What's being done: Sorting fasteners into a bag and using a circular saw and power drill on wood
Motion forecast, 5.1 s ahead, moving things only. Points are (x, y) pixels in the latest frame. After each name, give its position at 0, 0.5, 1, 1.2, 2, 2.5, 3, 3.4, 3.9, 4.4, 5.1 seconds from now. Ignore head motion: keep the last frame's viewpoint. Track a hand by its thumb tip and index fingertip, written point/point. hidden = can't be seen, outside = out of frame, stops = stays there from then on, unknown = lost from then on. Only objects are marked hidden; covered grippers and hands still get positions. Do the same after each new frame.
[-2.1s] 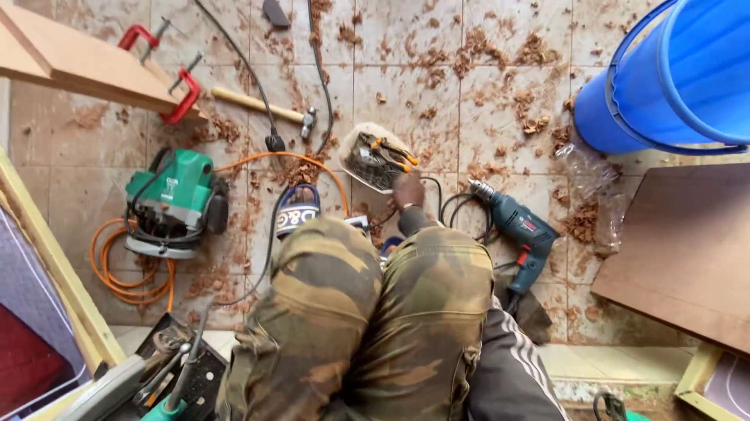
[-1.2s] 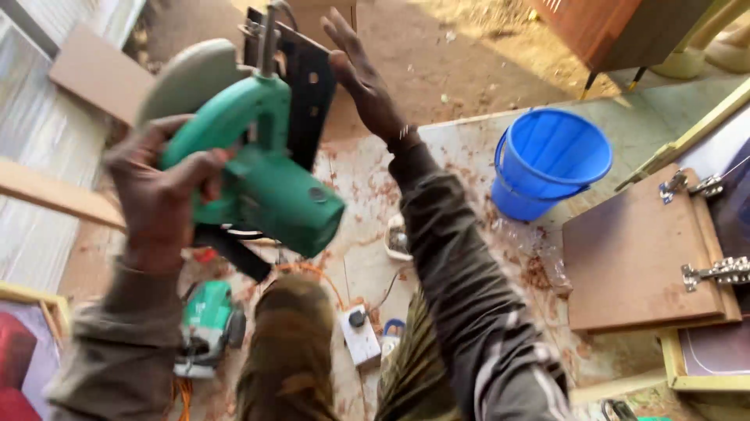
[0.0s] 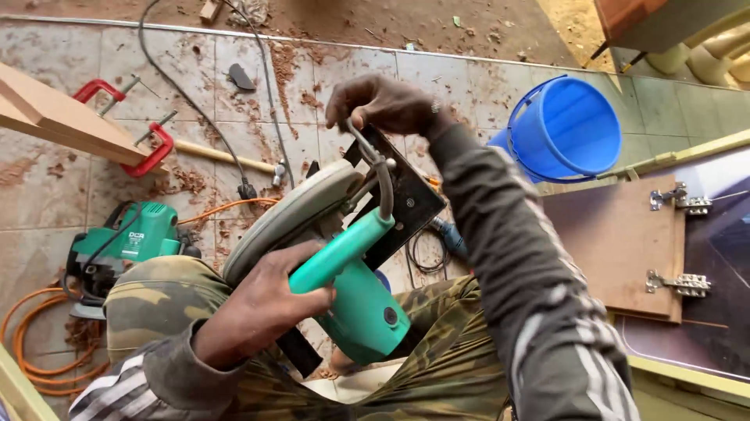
green circular saw: (340, 257) (271, 188) (272, 268) (261, 238) (233, 173) (239, 198) (234, 175) (233, 180) (227, 176) (219, 191) (227, 194)
left hand: (328, 297)/(334, 283) (272, 217)/(279, 196) (245, 192)/(241, 190) (240, 164)/(234, 162) (211, 112)/(209, 115) (242, 166)/(239, 163) (254, 158)/(252, 153) (243, 143)/(243, 144) (233, 135)/(240, 139) (232, 157)/(233, 159) (233, 145)/(245, 149)
right hand: (357, 126)/(335, 124) (339, 215)/(333, 206) (369, 320)/(363, 301) (375, 303)/(368, 289) (350, 238)/(353, 240) (281, 115)/(281, 111) (292, 79)/(301, 73) (356, 197)/(365, 202) (283, 328)/(287, 327) (268, 148)/(259, 120) (363, 213)/(361, 207)

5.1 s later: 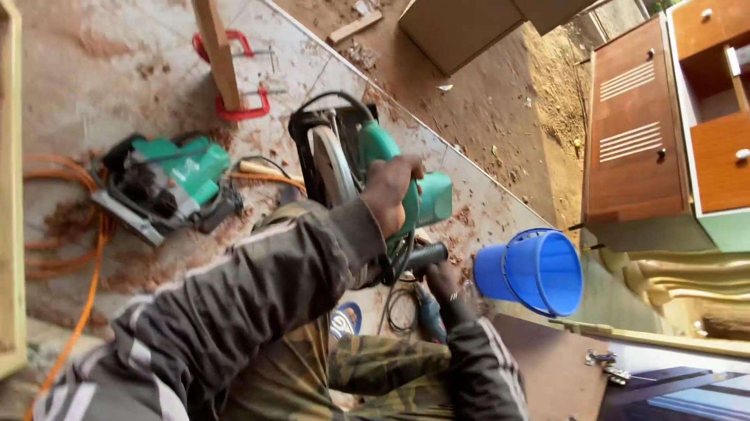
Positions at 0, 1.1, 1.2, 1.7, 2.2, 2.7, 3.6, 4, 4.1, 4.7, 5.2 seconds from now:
green circular saw: (375, 193) (388, 195) (395, 201) (397, 207) (397, 213) (405, 213) (409, 252) (418, 291) (410, 285) (441, 259) (418, 209)
left hand: (418, 166)/(411, 169) (429, 193)/(423, 195) (432, 192)/(426, 194) (437, 189)/(434, 193) (440, 202)/(429, 200) (446, 208)/(421, 201) (449, 232)/(435, 228) (453, 266)/(445, 259) (440, 268)/(435, 263) (456, 229)/(453, 227) (428, 200)/(425, 197)
right hand: (418, 260)/(417, 254) (420, 170)/(416, 164) (419, 185)/(415, 178) (403, 332)/(396, 315) (451, 245)/(453, 232) (437, 201)/(432, 190) (486, 247)/(436, 243) (467, 299)/(458, 273) (466, 297)/(449, 276) (495, 252)/(469, 236) (439, 219)/(429, 216)

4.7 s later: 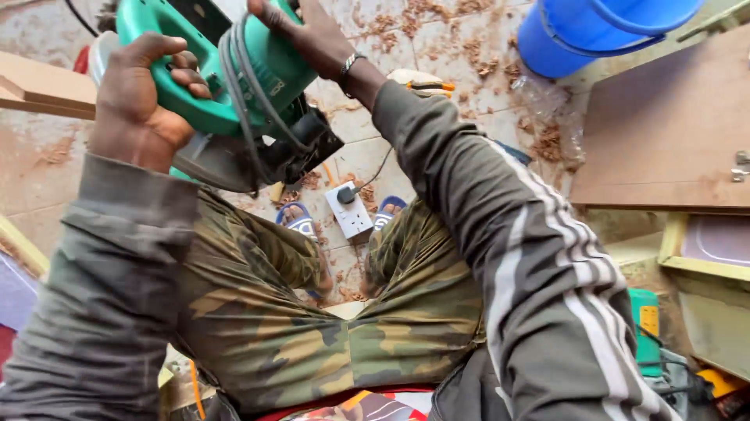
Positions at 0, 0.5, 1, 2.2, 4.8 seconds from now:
green circular saw: (223, 88) (220, 56) (249, 49) (276, 64) (196, 98)
dark blue Bosch power drill: (516, 156) (516, 156) (516, 156) (516, 156) (382, 25)
left hand: (167, 42)/(164, 42) (214, 28)/(213, 28) (220, 6)/(217, 3) (207, 42)/(215, 51) unknown
right hand: (257, 14)/(273, 21) (281, 32)/(291, 38) (284, 13)/(299, 16) (219, 2)/outside (353, 59)/(361, 35)

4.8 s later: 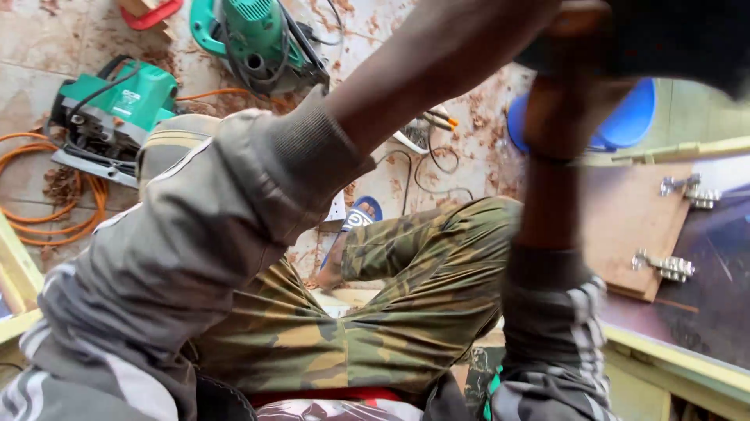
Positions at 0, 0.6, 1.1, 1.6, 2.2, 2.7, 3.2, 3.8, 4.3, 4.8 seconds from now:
dark blue Bosch power drill: (656, 35) (459, 44) (510, 44) (557, 67) (479, 99) (413, 193) (396, 189) (400, 178) stops
dark piece of sandpaper: (331, 149) (331, 149) (331, 149) (325, 126) (337, 30) outside (285, 11) outside (273, 1) (278, 10)
right hand: (568, 55)/(594, 38) (461, 74)/(453, 64) (499, 72)/(488, 63) (528, 96)/(515, 66) (468, 156)/(453, 144) (385, 232)/(382, 205) (370, 223)/(369, 203) (375, 221)/(369, 195) (374, 213)/(370, 195) (377, 212)/(369, 192)

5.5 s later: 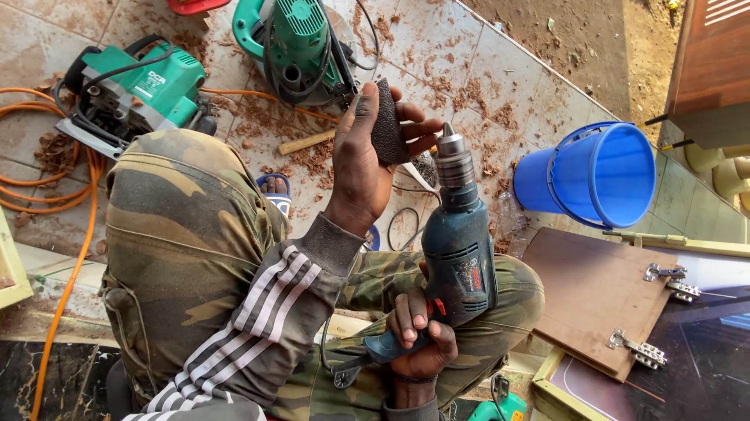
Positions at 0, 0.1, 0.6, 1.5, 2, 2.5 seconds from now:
dark blue Bosch power drill: (455, 260) (455, 258) (454, 259) (455, 267) (484, 262) (466, 307)
dark piece of sandpaper: (388, 124) (390, 122) (395, 124) (351, 169) stops
left hand: (365, 93)/(396, 93) (366, 91)/(398, 91) (378, 93)/(403, 96) (407, 126)/(462, 128) (494, 215)/(501, 165) (494, 257)/(498, 211)
right hand: (433, 325)/(421, 262) (434, 324)/(421, 262) (431, 323)/(418, 261) (427, 335)/(425, 307) unknown

